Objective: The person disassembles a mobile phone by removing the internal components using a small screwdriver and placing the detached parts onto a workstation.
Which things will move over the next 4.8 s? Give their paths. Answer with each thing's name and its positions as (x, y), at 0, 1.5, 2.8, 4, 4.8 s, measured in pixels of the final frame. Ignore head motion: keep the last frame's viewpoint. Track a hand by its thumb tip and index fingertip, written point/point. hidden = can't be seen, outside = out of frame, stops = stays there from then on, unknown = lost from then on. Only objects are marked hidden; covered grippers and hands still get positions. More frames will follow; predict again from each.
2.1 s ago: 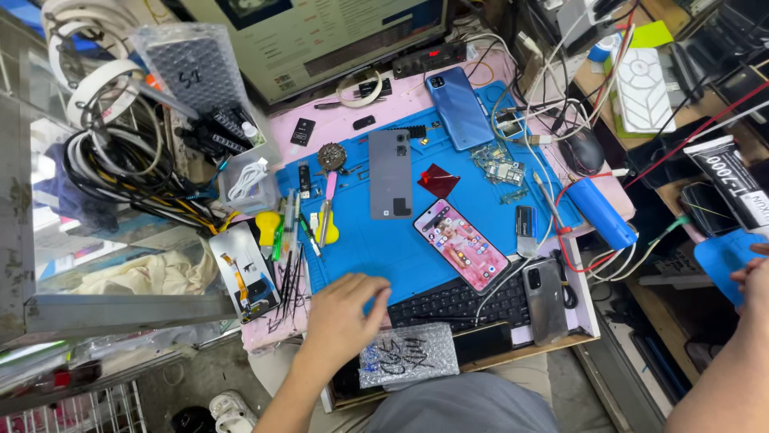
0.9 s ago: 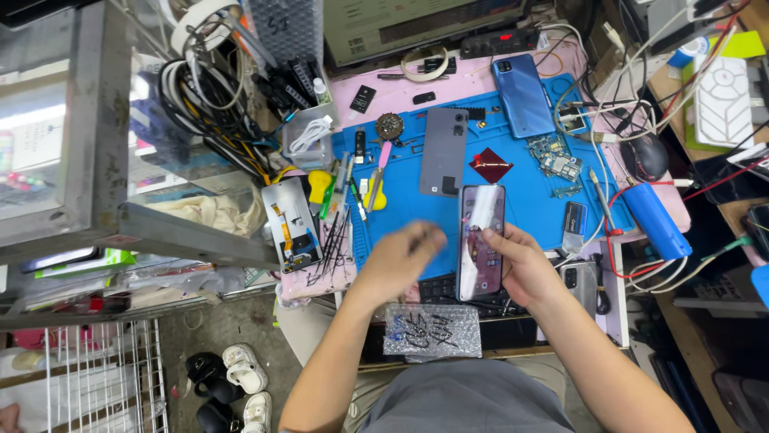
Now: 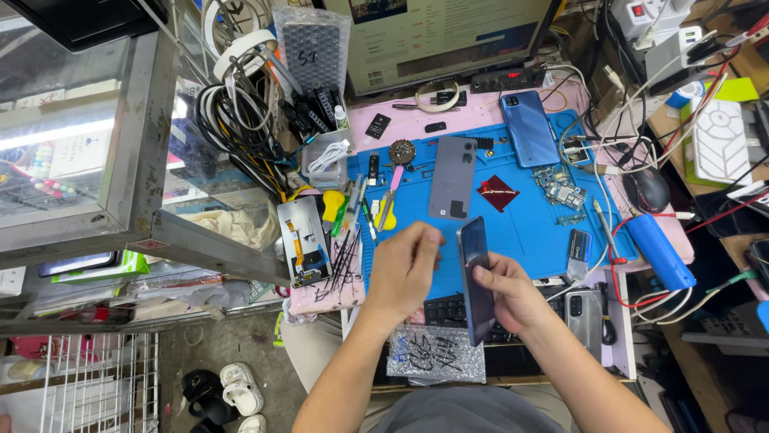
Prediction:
smartphone with its back removed: (476, 280) (458, 251) (488, 305) (507, 284) (517, 198)
left hand: (438, 230)/(442, 240) (405, 232)/(405, 222) (451, 318)/(474, 307) (486, 272)/(492, 262) (543, 24)/(539, 14)
right hand: (476, 270)/(467, 264) (509, 272)/(503, 253) (506, 281)/(467, 287) (516, 283)/(489, 301) (502, 216)/(495, 208)

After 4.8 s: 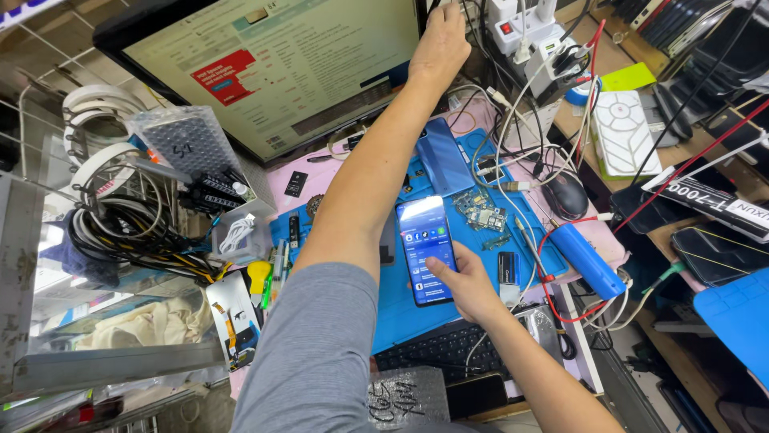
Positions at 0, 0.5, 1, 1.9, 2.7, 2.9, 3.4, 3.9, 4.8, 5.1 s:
smartphone with its back removed: (428, 250) (437, 243) (439, 242) (442, 234) (395, 268) (399, 274) (384, 274) (383, 276) (378, 281) (375, 272)
yellow rubber band: hidden hidden hidden (342, 291) (366, 325) (357, 338) (341, 341) (343, 336) (345, 336) (351, 329)
right hand: (428, 261)/(422, 252) (438, 253)/(431, 241) (440, 251)/(435, 240) (443, 240)/(438, 231) (418, 284)/(401, 267) (396, 310)/(384, 293) (396, 283)/(378, 282) (379, 285)/(359, 288) (396, 300)/(383, 291) (388, 296)/(379, 285)

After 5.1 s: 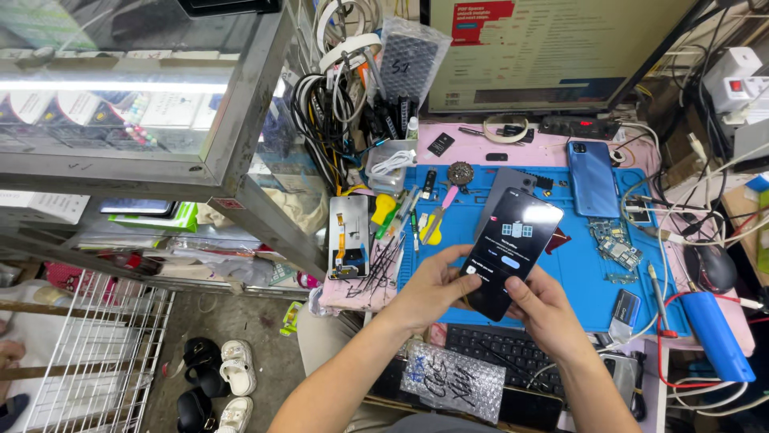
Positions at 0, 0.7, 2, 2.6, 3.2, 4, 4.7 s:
smartphone with its back removed: (509, 254) (494, 240) (497, 267) (542, 260) (517, 244) (550, 267) (556, 262)
yellow rubber band: (478, 293) (490, 285) (548, 277) (544, 241) (517, 227) (530, 291) (549, 278)
left hand: (478, 278)/(483, 252) (446, 280)/(462, 242) (480, 287)/(499, 267) (484, 273)/(534, 247) (475, 257)/(515, 231) (504, 280)/(503, 281) (521, 281)/(507, 303)
right hand: (511, 280)/(497, 269) (544, 274)/(516, 260) (593, 277)/(572, 253) (683, 319)/(653, 267) (656, 318)/(631, 271) (579, 276)/(567, 254) (566, 279)/(558, 246)

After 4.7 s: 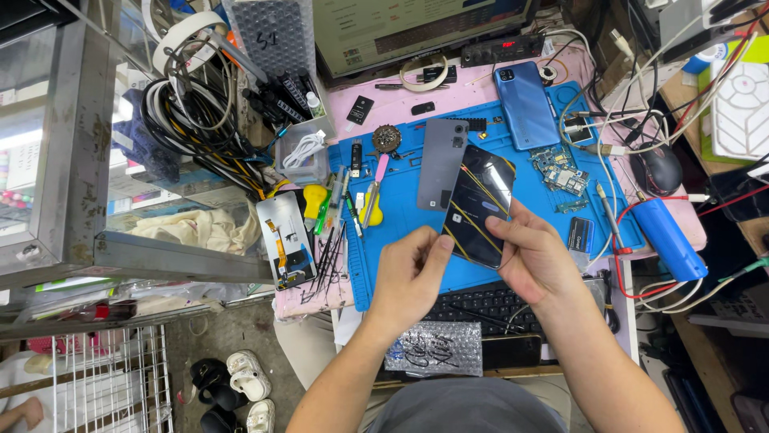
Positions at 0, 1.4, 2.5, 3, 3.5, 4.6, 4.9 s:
smartphone with its back removed: (478, 207) (467, 211) (498, 184) (501, 181) (507, 175) (498, 250) (495, 284)
yellow rubber band: (476, 225) (456, 225) (489, 206) (490, 203) (493, 199) (454, 246) (454, 271)
yellow rubber band: hidden hidden hidden hidden hidden (432, 232) (430, 260)
left hand: (445, 238)/(441, 262) (419, 230)/(421, 253) outside unknown
right hand: (492, 221)/(481, 187) (456, 249)/(465, 196) (481, 225)/(507, 167) (484, 218)/(509, 162) (486, 214)/(515, 159) (493, 243)/(462, 229) (472, 258)/(455, 244)

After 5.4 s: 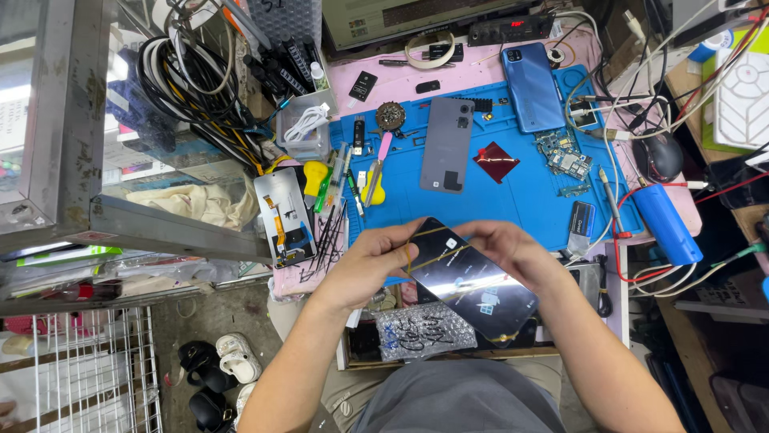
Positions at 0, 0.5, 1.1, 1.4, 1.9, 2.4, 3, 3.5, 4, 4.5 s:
smartphone with its back removed: (471, 281) (424, 263) (407, 220) (403, 208) (391, 235) (373, 182) (377, 189) (494, 276) (502, 223) (525, 202)
yellow rubber band: (440, 256) (412, 245) (402, 199) (398, 190) (387, 215) (353, 167) (357, 175) (433, 216) (502, 253) (521, 231)
yellow rubber band: (408, 260) (422, 271) (417, 258) (414, 233) (456, 224) (411, 222) (406, 200) (458, 205) (504, 210) (527, 192)
left hand: (416, 249)/(428, 220) (392, 219)/(410, 190) (391, 183)/(387, 157) (394, 184)/(388, 151) (393, 226)/(410, 194) (366, 162)/(363, 139) (348, 172)/(369, 150) (447, 326)/(444, 298) (474, 197)/(471, 197) (466, 160)/(429, 118)
right hand: (496, 243)/(456, 242) (447, 244)/(437, 250) (417, 317)/(415, 300) (424, 272)/(427, 261) (527, 208)/(521, 213) (423, 285)/(405, 253) (445, 269)/(443, 242) (543, 283)/(537, 265) (517, 233)/(495, 218) (543, 205)/(522, 191)

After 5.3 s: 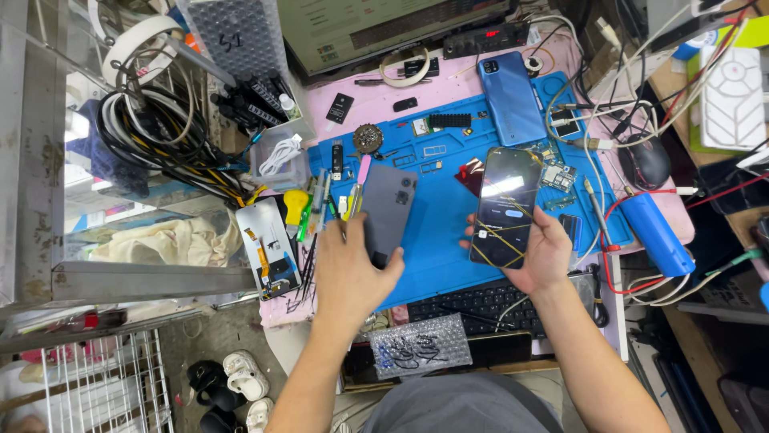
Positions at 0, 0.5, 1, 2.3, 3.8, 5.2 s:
smartphone with its back removed: (505, 208) (505, 204) (496, 211) (476, 227) (483, 254) (450, 250)
gray phone back cover: (386, 213) (410, 228) (403, 237) (403, 237) (406, 232) (443, 131)
yellow rubber band: (501, 238) (500, 236) (493, 246) (476, 265) (495, 260) (468, 250)
yellow rubber band: (507, 200) (507, 195) (496, 233) (476, 220) (469, 251) (431, 250)
left hand: (399, 254)/(363, 215) (448, 273)/(437, 241) (473, 300)/(473, 275) (450, 275)/(448, 250) (418, 265)/(378, 214) (418, 178)/(425, 173)
right hand: (539, 205)/(489, 200) (542, 204)/(489, 196) (536, 211)/(482, 202) (517, 227)/(466, 220) (491, 291)/(501, 238) (529, 261)/(528, 249)

